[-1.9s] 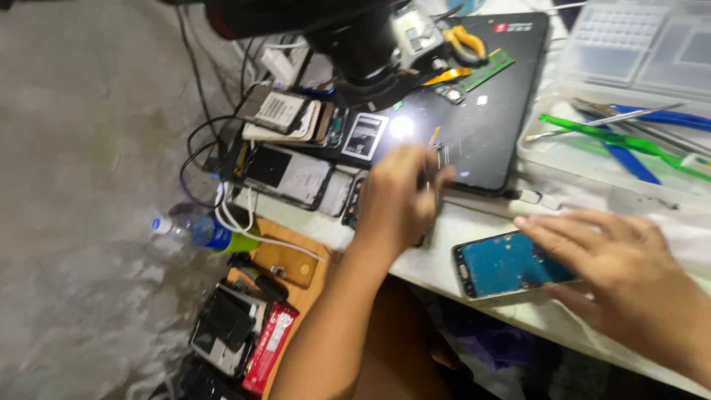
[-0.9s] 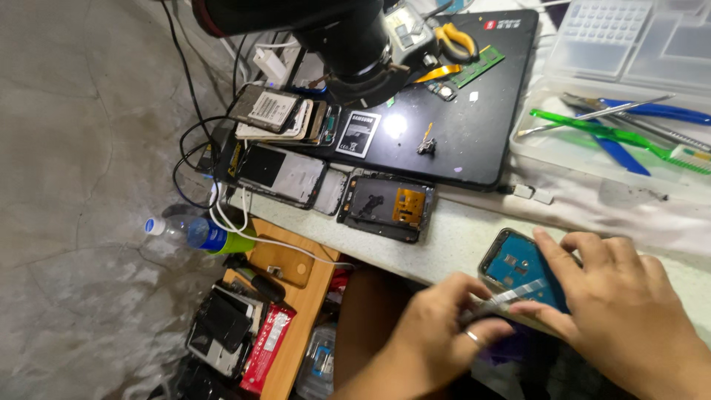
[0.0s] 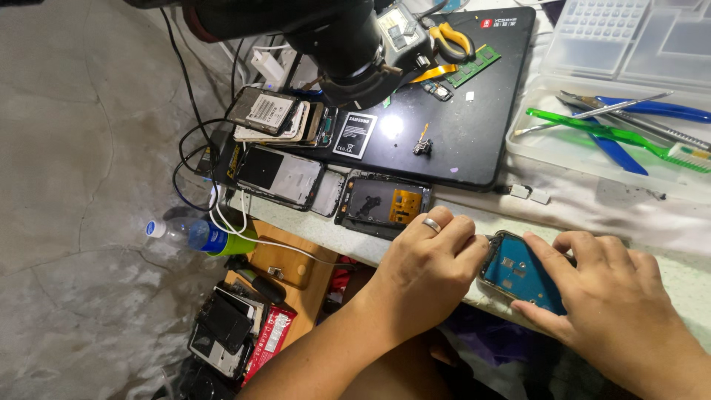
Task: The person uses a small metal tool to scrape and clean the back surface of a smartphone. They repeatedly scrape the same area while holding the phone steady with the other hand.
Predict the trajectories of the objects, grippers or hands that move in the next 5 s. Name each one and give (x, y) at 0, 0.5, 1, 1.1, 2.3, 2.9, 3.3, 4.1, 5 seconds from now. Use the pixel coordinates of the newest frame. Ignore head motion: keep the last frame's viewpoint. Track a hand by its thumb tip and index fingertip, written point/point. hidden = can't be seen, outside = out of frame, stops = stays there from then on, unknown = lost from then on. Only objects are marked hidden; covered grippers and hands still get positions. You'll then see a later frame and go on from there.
smartphone with exposed blue panel: (531, 279) (533, 278) (534, 279) (535, 280) (540, 288) (537, 280) (539, 278) (551, 283) (553, 283)
left hand: (472, 255)/(474, 253) (482, 245)/(480, 241) (507, 238)/(500, 235) (506, 235)/(499, 231) (492, 250)/(489, 243) (502, 266)/(500, 253) (504, 269)/(501, 254) (531, 264)/(520, 254) (526, 262)/(513, 257)
right hand: (525, 307)/(538, 238) (525, 307)/(535, 239) (526, 307)/(533, 235) (525, 307)/(532, 233) (530, 320)/(534, 245) (520, 283)/(527, 250) (520, 284)/(528, 247) (530, 285)/(536, 252) (530, 283)/(539, 249)

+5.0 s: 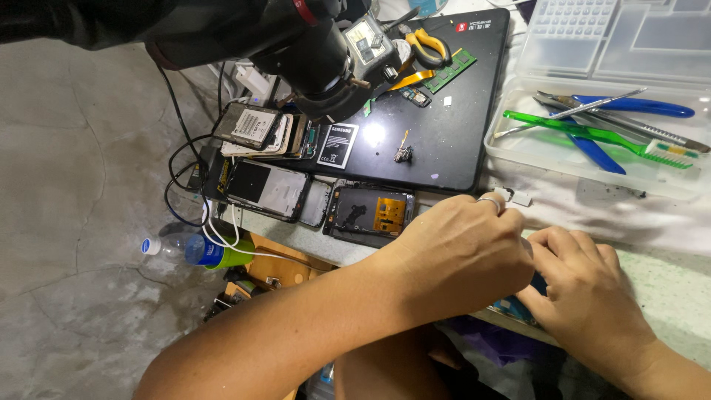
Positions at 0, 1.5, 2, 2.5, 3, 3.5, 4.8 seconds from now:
smartphone with exposed blue panel: (535, 287) (536, 289) (538, 286) (528, 281) (526, 277) (533, 285) (511, 308)
left hand: (502, 268)/(490, 263) (495, 268)/(482, 267) (508, 259)/(495, 255) (492, 274)/(473, 267) (498, 262)/(492, 255) (515, 279)/(494, 269) (522, 280)/(505, 267)

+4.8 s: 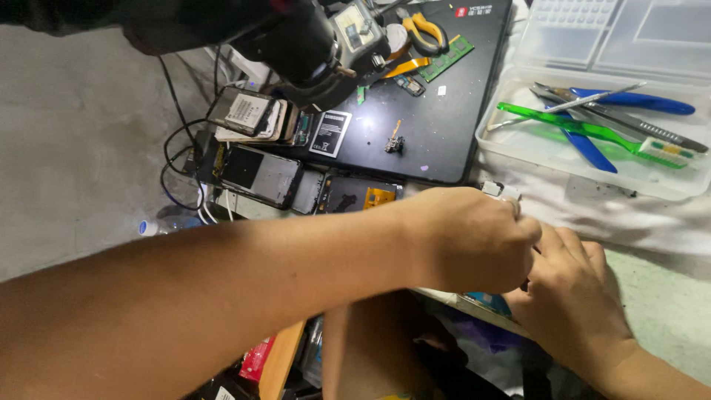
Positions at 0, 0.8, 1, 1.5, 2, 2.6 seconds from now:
smartphone with exposed blue panel: (494, 301) (507, 285) stops
left hand: (502, 275)/(487, 261) (491, 256)/(485, 247) (495, 268)/(491, 249) (478, 266)/(468, 261) (480, 278)/(481, 255) (492, 250)/(486, 243)
right hand: (507, 284)/(517, 254) (499, 280)/(509, 251) (503, 279)/(513, 258) (492, 275)/(504, 250) (500, 278)/(506, 253) (496, 276)/(502, 240)

